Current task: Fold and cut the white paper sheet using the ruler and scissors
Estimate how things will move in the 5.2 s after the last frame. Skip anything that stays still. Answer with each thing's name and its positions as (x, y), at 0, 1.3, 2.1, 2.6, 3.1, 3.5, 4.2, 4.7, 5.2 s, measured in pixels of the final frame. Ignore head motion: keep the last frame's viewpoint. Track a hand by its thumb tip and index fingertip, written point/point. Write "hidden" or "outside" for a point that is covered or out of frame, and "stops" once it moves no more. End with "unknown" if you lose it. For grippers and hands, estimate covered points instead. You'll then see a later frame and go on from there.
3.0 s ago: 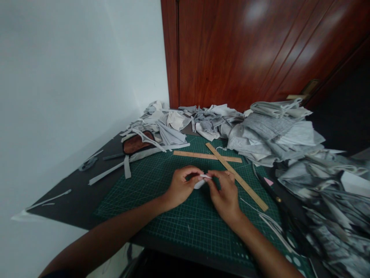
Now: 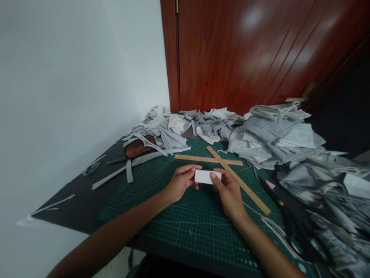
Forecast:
small folded white sheet: (207, 177) (207, 179) (207, 180) (204, 183) (201, 188) (200, 187) (205, 187) (207, 184) (205, 187)
left hand: (197, 169)/(201, 169) (204, 179)/(198, 168) (207, 182)/(198, 176) (201, 176)/(200, 176) (201, 175)/(200, 178) (204, 179)/(203, 177) (207, 184)/(204, 174) (208, 188)/(203, 175) (207, 186)/(207, 176)
right hand: (211, 173)/(212, 171) (207, 176)/(207, 178) (206, 178)/(204, 177) (203, 180)/(203, 182) (206, 180)/(207, 173) (207, 179)/(206, 182) (210, 176)/(208, 179) (215, 174)/(212, 178) (211, 179)/(208, 180)

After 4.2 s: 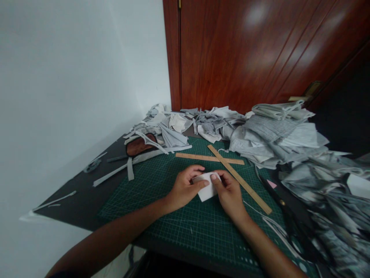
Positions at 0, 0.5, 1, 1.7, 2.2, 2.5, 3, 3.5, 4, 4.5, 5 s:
small folded white sheet: (206, 185) (208, 182) (207, 185) (203, 176) (205, 177) (206, 178) (204, 181) (203, 180) (204, 179) (203, 177) (204, 173)
left hand: (209, 182)/(205, 173) (209, 186)/(204, 174) (209, 184)/(209, 175) (202, 170)/(202, 174) (204, 172)/(203, 176) (206, 176)/(204, 179) (208, 180)/(208, 183) (206, 177)/(206, 186) (206, 177)/(205, 186) (206, 177)/(207, 185) (205, 176)/(209, 182)
right hand: (212, 175)/(210, 177) (216, 173)/(213, 177) (213, 178)/(210, 179) (209, 174)/(206, 176) (210, 174)/(211, 182) (212, 175)/(211, 177) (210, 183)/(203, 177) (208, 182)/(201, 175) (209, 182)/(203, 174) (208, 186)/(201, 172) (207, 187)/(200, 172)

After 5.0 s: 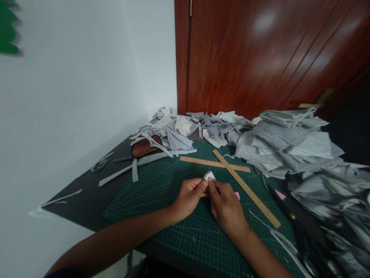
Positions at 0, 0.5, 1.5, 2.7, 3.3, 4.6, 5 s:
small folded white sheet: (209, 178) (211, 187) (211, 192) (209, 186) (208, 186) hidden hidden
left hand: (211, 183)/(214, 188) (211, 181)/(209, 190) (214, 183)/(209, 194) (209, 184)/(208, 173) (211, 185)/(203, 189) (197, 165)/(196, 169) (197, 164)/(197, 169)
right hand: (212, 194)/(205, 178) (212, 186)/(213, 178) (213, 185)/(209, 191) (208, 189)/(207, 184) (212, 188)/(211, 189) (346, 172)/outside (214, 200)/(210, 198)

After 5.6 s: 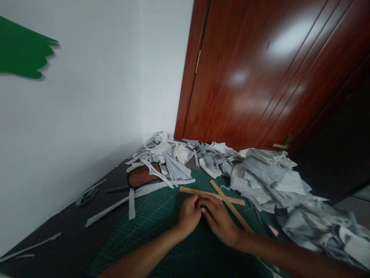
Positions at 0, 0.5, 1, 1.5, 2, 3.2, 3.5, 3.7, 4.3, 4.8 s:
white sheet with curved edge: hidden (206, 164) (196, 190) (204, 220) (206, 223) (220, 224) (218, 221) (214, 215) (224, 225) (227, 228)
wide wooden ruler: (240, 219) (240, 219) (240, 219) (240, 219) (240, 219) (240, 219) (242, 215) (242, 216) (238, 212) (230, 216)
left hand: (202, 201)/(203, 207) (205, 207)/(203, 215) (190, 184)/(193, 185) (205, 199)/(201, 195) (213, 216)/(208, 204) (216, 223)/(212, 222) (207, 218)/(212, 216) (208, 220)/(213, 216) (211, 234)/(225, 237) (213, 240)/(221, 249)
right hand: (205, 210)/(197, 206) (203, 169)/(200, 168) (203, 201)/(195, 192) (206, 230)/(200, 225) (218, 219)/(212, 212) (225, 231)/(222, 232) (239, 213)/(240, 207) (240, 215)/(241, 213) (236, 210)/(235, 213) (231, 215)/(232, 224)

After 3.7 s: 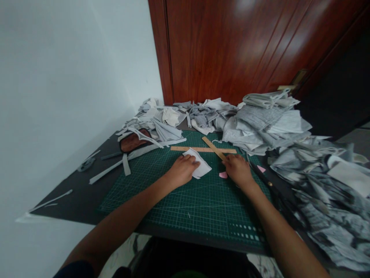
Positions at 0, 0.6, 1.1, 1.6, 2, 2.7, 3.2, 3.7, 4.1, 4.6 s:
white sheet with curved edge: (198, 164) (206, 170) (207, 172) (202, 176) (198, 179) stops
wide wooden ruler: (230, 163) (224, 160) (216, 163) (213, 178) (206, 181) (208, 182) (206, 184) (204, 186) (206, 189) (207, 189)
pink tailor's chalk: (223, 175) (223, 175) hidden hidden hidden (221, 172) (208, 175) (208, 181) stops
left hand: (194, 169)/(199, 166) (195, 179)/(207, 179) (196, 182)/(203, 187) unknown
right hand: (225, 161)/(227, 161) (218, 157)/(218, 160) (211, 161)/(214, 168) (202, 176)/(203, 180) (203, 181)/(201, 183) (219, 171)/(220, 172) (207, 176)/(203, 179) (204, 186)/(202, 188) (208, 190)/(204, 190) (209, 187)/(206, 189)

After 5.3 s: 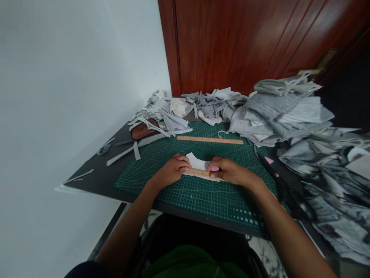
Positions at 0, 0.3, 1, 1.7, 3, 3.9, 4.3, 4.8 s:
left hand: (188, 167)/(193, 171) (187, 166)/(193, 171) (215, 187)/(213, 169) (220, 199)/(211, 173) (219, 196)/(212, 173) (212, 189)/(211, 173) (223, 207)/(221, 187) (231, 218)/(215, 177)
right hand: (212, 175)/(208, 175) (211, 174)/(208, 175) (211, 174)/(211, 176) (210, 175)/(210, 178) (214, 171)/(211, 171) (213, 165)/(211, 167) stops

